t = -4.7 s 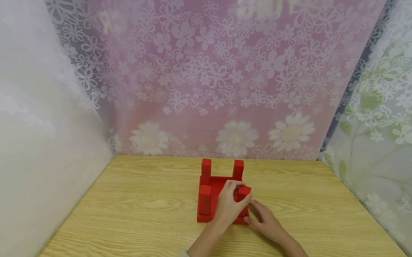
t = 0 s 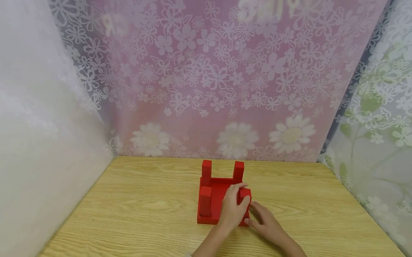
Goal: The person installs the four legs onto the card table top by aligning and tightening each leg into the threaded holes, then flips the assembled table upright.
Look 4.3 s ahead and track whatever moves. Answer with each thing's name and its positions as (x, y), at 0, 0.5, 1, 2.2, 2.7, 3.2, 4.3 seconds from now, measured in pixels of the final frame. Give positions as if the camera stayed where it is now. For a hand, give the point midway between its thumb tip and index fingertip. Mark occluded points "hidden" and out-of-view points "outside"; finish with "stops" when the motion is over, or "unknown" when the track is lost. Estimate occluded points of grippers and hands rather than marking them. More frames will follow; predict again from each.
left hand: (252, 189) (252, 192) (251, 192) (214, 177) (206, 194) (209, 204) (209, 203)

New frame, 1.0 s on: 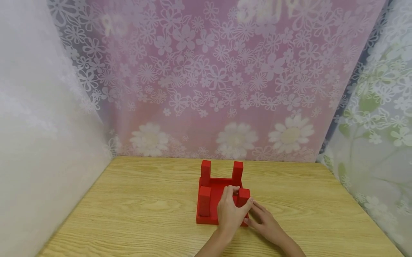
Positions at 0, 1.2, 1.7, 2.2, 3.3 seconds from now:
left hand: (251, 192) (213, 177) (206, 194) (208, 204) (208, 203)

